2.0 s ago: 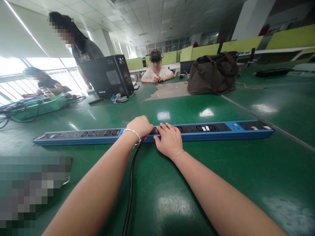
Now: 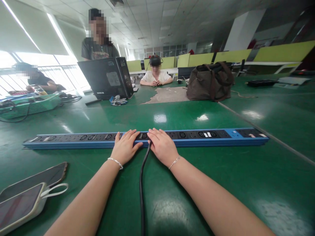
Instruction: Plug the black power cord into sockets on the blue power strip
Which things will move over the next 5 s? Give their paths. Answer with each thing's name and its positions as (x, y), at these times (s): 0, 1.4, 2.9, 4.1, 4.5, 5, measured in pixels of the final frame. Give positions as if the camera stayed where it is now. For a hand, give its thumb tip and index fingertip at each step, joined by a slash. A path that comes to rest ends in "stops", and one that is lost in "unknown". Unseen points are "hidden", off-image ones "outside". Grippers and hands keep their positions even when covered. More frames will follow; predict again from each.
black power cord with plug: (141, 180) (150, 175) (198, 179) (198, 185) (198, 183) (235, 181)
right hand: (150, 141)/(146, 135) (156, 129)/(157, 124) (192, 136)/(189, 128) (192, 137)/(188, 129) (191, 136)/(189, 129) (225, 126)/(224, 119)

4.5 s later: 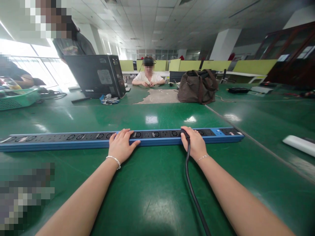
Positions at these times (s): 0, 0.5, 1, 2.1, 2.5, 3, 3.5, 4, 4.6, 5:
black power cord with plug: (188, 177) (219, 172) (233, 176) (228, 176) (229, 177) (249, 178) (246, 180) (242, 183) (241, 183) (240, 184)
right hand: (182, 134)/(180, 128) (211, 125)/(210, 119) (214, 128)/(211, 126) (210, 132)/(210, 127) (211, 131)/(210, 127) (230, 128)/(226, 127) unknown

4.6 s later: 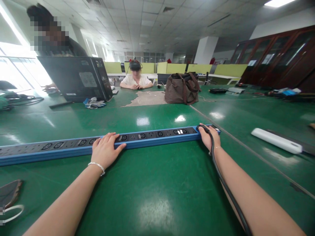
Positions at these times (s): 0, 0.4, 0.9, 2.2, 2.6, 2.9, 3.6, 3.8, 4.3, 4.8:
black power cord with plug: (220, 174) (218, 174) (217, 171) (226, 168) (214, 171) (213, 171) (212, 172) (210, 174) (211, 173) (202, 172)
right hand: (200, 128)/(200, 125) (200, 129)/(201, 125) (199, 128)/(199, 126) (212, 124)/(209, 126) (196, 125)/(194, 125) (195, 126)/(193, 125) (193, 129)/(192, 126) (192, 130)/(193, 126) (194, 127)/(194, 126) (181, 126)/(178, 125)

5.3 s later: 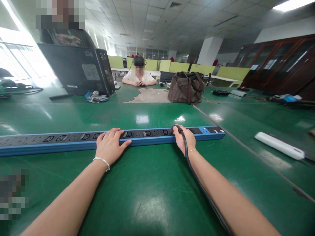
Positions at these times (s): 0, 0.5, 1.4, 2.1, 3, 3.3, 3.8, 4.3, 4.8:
black power cord with plug: (193, 173) (186, 175) (192, 172) (155, 174) (139, 175) (138, 179) (140, 178) (138, 173) (136, 174)
left hand: (129, 139)/(123, 132) (129, 139)/(123, 132) (129, 140)/(124, 131) (129, 140)/(124, 131) (129, 140)/(124, 132) (129, 140)/(124, 131) (129, 140)/(124, 131) (137, 135)/(140, 129) (137, 135)/(140, 130)
right hand: (175, 127)/(174, 126) (174, 131)/(175, 127) (179, 126)/(177, 125) (140, 127)/(141, 126) (136, 129)/(140, 127) (136, 131)/(141, 127) (140, 139)/(141, 129) (145, 143)/(142, 133) (150, 135)/(149, 129)

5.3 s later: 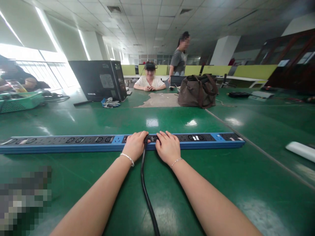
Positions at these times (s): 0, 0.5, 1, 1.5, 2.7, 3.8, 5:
black power cord with plug: (143, 180) (142, 176) (94, 182) (100, 184) (103, 184) (71, 189) (73, 192)
left hand: (149, 140)/(148, 135) (144, 132)/(143, 126) (112, 135)/(110, 130) (118, 138)/(119, 132) (120, 140)/(121, 133) (87, 137)/(86, 132) (89, 140)/(89, 134)

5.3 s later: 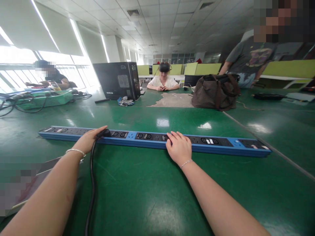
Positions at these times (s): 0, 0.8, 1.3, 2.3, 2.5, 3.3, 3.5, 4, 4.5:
black power cord with plug: (93, 177) (92, 179) (90, 181) (95, 179) (96, 179) (108, 181) (111, 182) (118, 180) (116, 183)
left hand: (103, 135)/(106, 127) (107, 130)/(104, 133) (108, 131)/(104, 133) (108, 130)/(103, 136) (108, 130)/(103, 136) unknown

